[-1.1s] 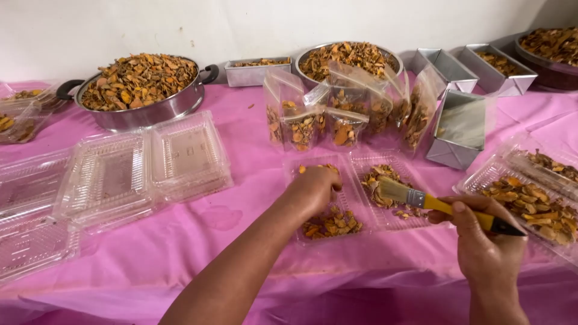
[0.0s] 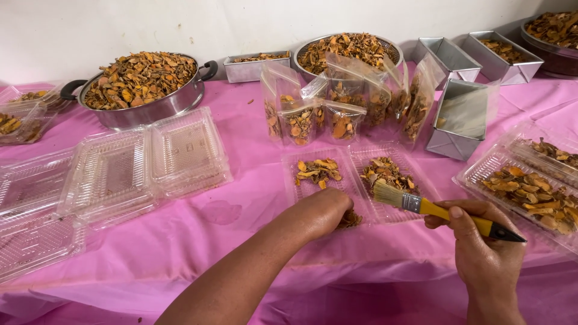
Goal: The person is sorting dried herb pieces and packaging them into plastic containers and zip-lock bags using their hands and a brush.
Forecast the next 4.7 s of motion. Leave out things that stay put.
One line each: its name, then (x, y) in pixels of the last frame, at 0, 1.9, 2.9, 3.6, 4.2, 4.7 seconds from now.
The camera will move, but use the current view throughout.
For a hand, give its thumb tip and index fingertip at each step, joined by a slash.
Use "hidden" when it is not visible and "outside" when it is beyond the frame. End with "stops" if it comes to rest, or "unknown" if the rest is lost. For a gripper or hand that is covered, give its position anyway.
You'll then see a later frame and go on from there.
yellow-handled paintbrush: (440, 210) (421, 204) (423, 209) (395, 213) (407, 207) (427, 211)
left hand: (324, 219)/(330, 224) (313, 164)/(310, 158) (330, 212)/(338, 215) (331, 198)/(335, 188) (317, 163)/(318, 151) (337, 214)/(346, 207)
right hand: (454, 208)/(446, 206) (433, 201)/(426, 200) (436, 206)/(428, 203) (414, 209)/(404, 207) (418, 202)/(410, 203) (443, 208)/(435, 206)

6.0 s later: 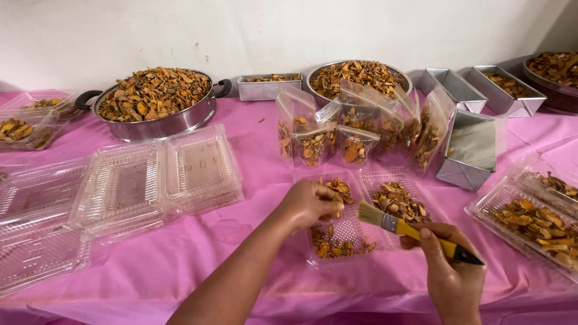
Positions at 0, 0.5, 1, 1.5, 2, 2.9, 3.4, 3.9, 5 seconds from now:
yellow-handled paintbrush: (415, 233) (434, 237) (429, 245) (432, 248) (439, 249) (436, 251) (404, 227) (405, 232) (428, 243)
left hand: (343, 207)/(342, 203) (311, 196)/(322, 200) (314, 235)/(324, 234) (316, 239)/(323, 242) (322, 242)/(329, 246) (325, 236)/(336, 244) (333, 229)/(343, 222) (331, 207)/(331, 195) (342, 258)/(342, 266)
right hand: (423, 233)/(419, 230) (446, 235)/(438, 233) (441, 243)/(436, 240) (445, 245)/(436, 242) (452, 247)/(442, 242) (448, 248)/(436, 242) (415, 228)/(408, 225) (415, 227)/(409, 227) (441, 240)/(433, 238)

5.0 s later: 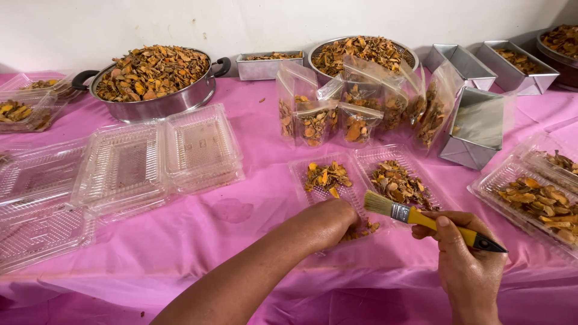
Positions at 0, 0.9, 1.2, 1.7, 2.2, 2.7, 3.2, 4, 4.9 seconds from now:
yellow-handled paintbrush: (429, 222) (408, 228) (421, 206) (438, 211) (447, 219) (448, 222) (448, 221) (437, 228) (444, 232)
left hand: (342, 237)/(342, 244) (343, 201)/(341, 189) (347, 211)/(351, 199) (318, 160)/(322, 168) (369, 226)/(357, 229) (381, 223)/(368, 229) (370, 209)/(368, 206) (313, 178)/(328, 175) (345, 238)/(354, 245)
right hand: (442, 218)/(434, 217) (423, 224)/(416, 219) (434, 204)/(429, 205) (454, 209)/(447, 209) (464, 217)/(457, 219) (465, 219)/(457, 220) (462, 220)/(455, 220) (451, 224)/(443, 221) (458, 229)/(449, 225)

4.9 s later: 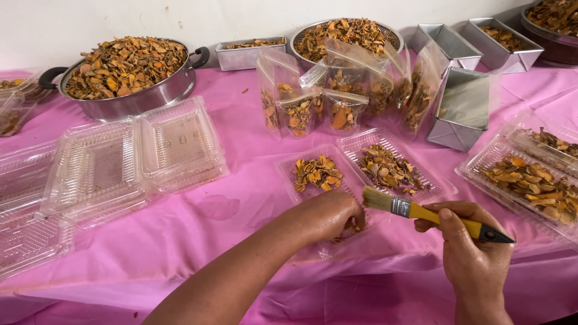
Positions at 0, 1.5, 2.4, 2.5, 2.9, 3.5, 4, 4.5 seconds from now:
yellow-handled paintbrush: (432, 216) (410, 214) (391, 226) (389, 226) (370, 222) (350, 208) (353, 209) (355, 209)
left hand: (333, 228)/(342, 234) (340, 193)/(344, 182) (317, 220)/(315, 227) (311, 231)/(315, 238) (324, 242)/(322, 237) (328, 238)/(332, 228) (322, 241)/(333, 239) (325, 234)/(334, 244)
right hand: (445, 212)/(437, 208) (428, 216)/(418, 210) (396, 224)/(389, 220) (392, 224)/(386, 221) (371, 224)/(369, 220) (352, 218)/(348, 207) (353, 213)/(352, 208) (358, 213)/(356, 208)

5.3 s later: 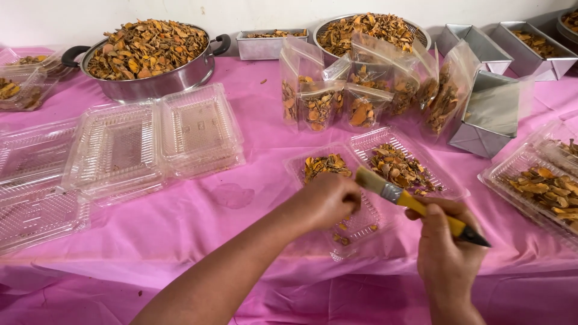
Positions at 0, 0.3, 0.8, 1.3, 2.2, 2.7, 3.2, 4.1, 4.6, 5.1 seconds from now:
yellow-handled paintbrush: (418, 206) (414, 224) (443, 219) (452, 223) (425, 218) (413, 219) (441, 229) (432, 176) (428, 174) (423, 157)
open clear clamshell container with herbs: (370, 185) (370, 185) (370, 185) (370, 185) (370, 185) (375, 185) (374, 195) (344, 208) (344, 198) (345, 192)
left hand: (356, 207)/(358, 214) (344, 159)/(345, 157) (337, 209)/(340, 223) (336, 230)/(340, 239) (331, 159)/(343, 150) (312, 154)/(311, 159) (303, 179)/(306, 179) (395, 278)/(395, 287) (404, 252)/(425, 269) (419, 241)/(438, 250)
right hand: (429, 206)/(425, 204) (428, 221)/(421, 220) (458, 219)/(452, 218) (463, 221)/(458, 218) (432, 219)/(425, 215) (414, 225)/(410, 217) (456, 215)/(442, 216) (424, 184)/(421, 172) (428, 175)/(425, 172) (424, 164)/(418, 159)

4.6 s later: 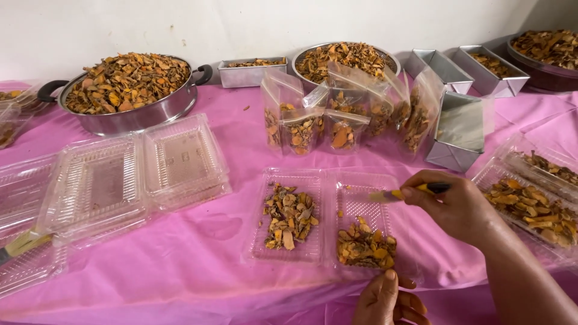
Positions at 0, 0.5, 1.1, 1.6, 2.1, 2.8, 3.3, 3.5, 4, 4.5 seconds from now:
yellow-handled paintbrush: (405, 193) (398, 177) (391, 191) (391, 191) (391, 191) hidden hidden hidden hidden (385, 198)
open clear clamshell container with herbs: (329, 220) (329, 214) (337, 211) stops
empty clear zip-lock bag: (465, 124) (465, 124) (465, 124) (464, 124) (484, 86) (355, 213) (374, 218) (369, 218) (326, 192) (258, 189)
left hand: (391, 270)/(412, 285) (404, 257)/(423, 264) (379, 288)/(389, 275) (317, 253)/(299, 262) (316, 230)/(318, 207) (376, 277)/(408, 182) (382, 276)/(369, 165) (381, 274)/(369, 166) (359, 230)/(354, 146) (289, 207)/(280, 148)
right hand: (406, 192)/(403, 189) (401, 182)/(396, 177) (436, 212)/(405, 175) (475, 133)/(497, 121) (525, 102)/(522, 99) (383, 187)/(368, 174) (404, 208)/(387, 195) (392, 218)/(372, 184) (361, 186)/(347, 180) (388, 204)/(379, 184)

